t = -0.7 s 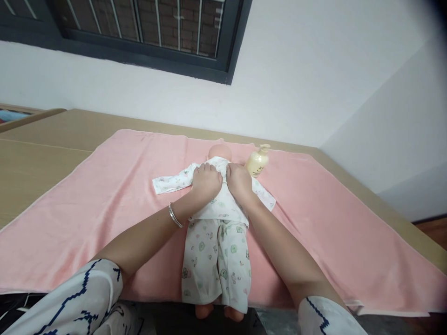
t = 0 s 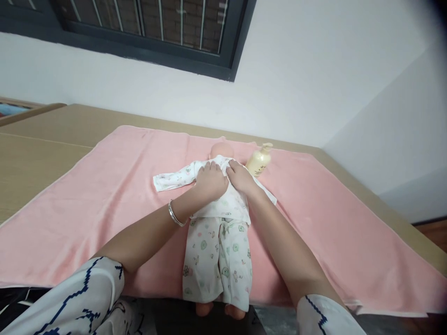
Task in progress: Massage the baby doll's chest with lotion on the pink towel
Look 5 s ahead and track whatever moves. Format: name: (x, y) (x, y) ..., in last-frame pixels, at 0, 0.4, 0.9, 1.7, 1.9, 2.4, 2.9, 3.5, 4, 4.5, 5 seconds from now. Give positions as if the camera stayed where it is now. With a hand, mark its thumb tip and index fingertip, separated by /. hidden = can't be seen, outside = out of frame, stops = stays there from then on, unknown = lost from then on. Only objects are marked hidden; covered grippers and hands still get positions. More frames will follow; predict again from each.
left hand: (224, 175)/(218, 165) (217, 167)/(213, 167) stops
right hand: (229, 166)/(225, 169) (228, 175)/(224, 176) (225, 175)/(221, 176) (227, 167)/(225, 164) stops

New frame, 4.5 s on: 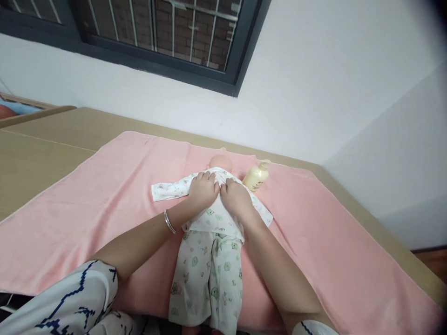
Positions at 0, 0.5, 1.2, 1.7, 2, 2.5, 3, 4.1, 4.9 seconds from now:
right hand: (224, 183)/(223, 185) (223, 180)/(224, 176) (223, 183)/(224, 182) (224, 184)/(224, 180) (224, 185)/(223, 183) (224, 185)/(226, 178) (223, 185)/(222, 178) (221, 181)/(220, 170) (227, 181)/(223, 169)

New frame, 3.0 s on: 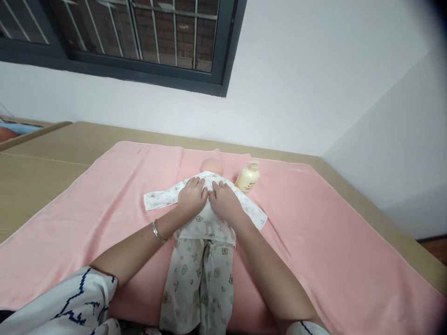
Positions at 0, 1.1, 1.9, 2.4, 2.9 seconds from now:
left hand: (204, 187)/(204, 179) (201, 184)/(205, 176) (202, 184)/(207, 177) (225, 157)/(237, 161) (212, 172)/(226, 175)
right hand: (211, 190)/(211, 183) (209, 187)/(208, 175) (214, 186)/(210, 174) (252, 176)/(249, 159) (248, 176)/(245, 162)

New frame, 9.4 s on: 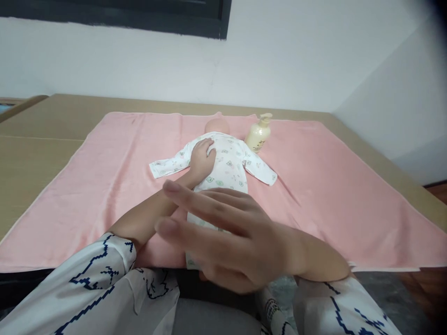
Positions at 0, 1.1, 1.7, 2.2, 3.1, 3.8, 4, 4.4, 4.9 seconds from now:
baby doll in white patterned pajamas: (218, 187) (217, 194) stops
left hand: (212, 149)/(216, 141) (206, 144)/(211, 140) (211, 146)/(212, 140) (215, 152)/(212, 141) (209, 147)/(214, 139) (212, 148)/(211, 143) (219, 156)/(215, 145) (213, 147)/(213, 139) (214, 148)/(214, 140)
right hand: (191, 248)/(150, 243) (219, 149)/(225, 140) (215, 157)/(218, 144) (223, 150)/(219, 139) (218, 153)/(218, 144) (221, 153)/(219, 151) (225, 145)/(223, 142) (222, 154)/(219, 154) (222, 147)/(222, 139)

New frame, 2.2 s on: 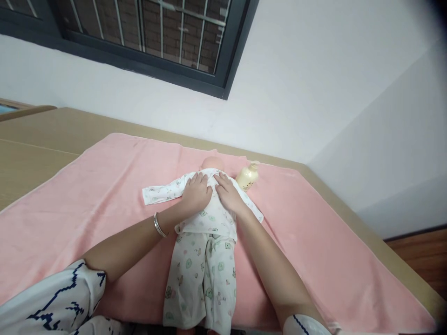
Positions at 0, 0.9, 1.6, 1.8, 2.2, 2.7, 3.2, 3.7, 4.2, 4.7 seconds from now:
right hand: (216, 185)/(213, 174) (211, 188)/(212, 179) (214, 188)/(212, 186) (218, 181)/(216, 178) (215, 189)/(212, 189) (215, 182)/(215, 174) (215, 183)/(215, 174) (215, 184)/(217, 173) (215, 185)/(215, 174) (214, 187)/(213, 184)

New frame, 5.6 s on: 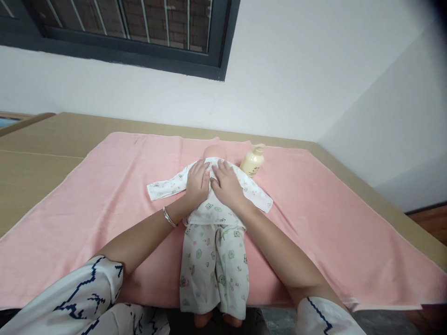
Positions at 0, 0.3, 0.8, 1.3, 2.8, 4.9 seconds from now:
left hand: (206, 170)/(211, 164) (207, 170)/(211, 164) (210, 173)/(212, 166) (255, 206)/(258, 184) (208, 161)/(221, 158) unknown
right hand: (214, 176)/(213, 162) (216, 175)/(213, 161) (215, 176)/(213, 166) (251, 159)/(260, 133) (223, 167)/(222, 150) (175, 268)/(180, 216)

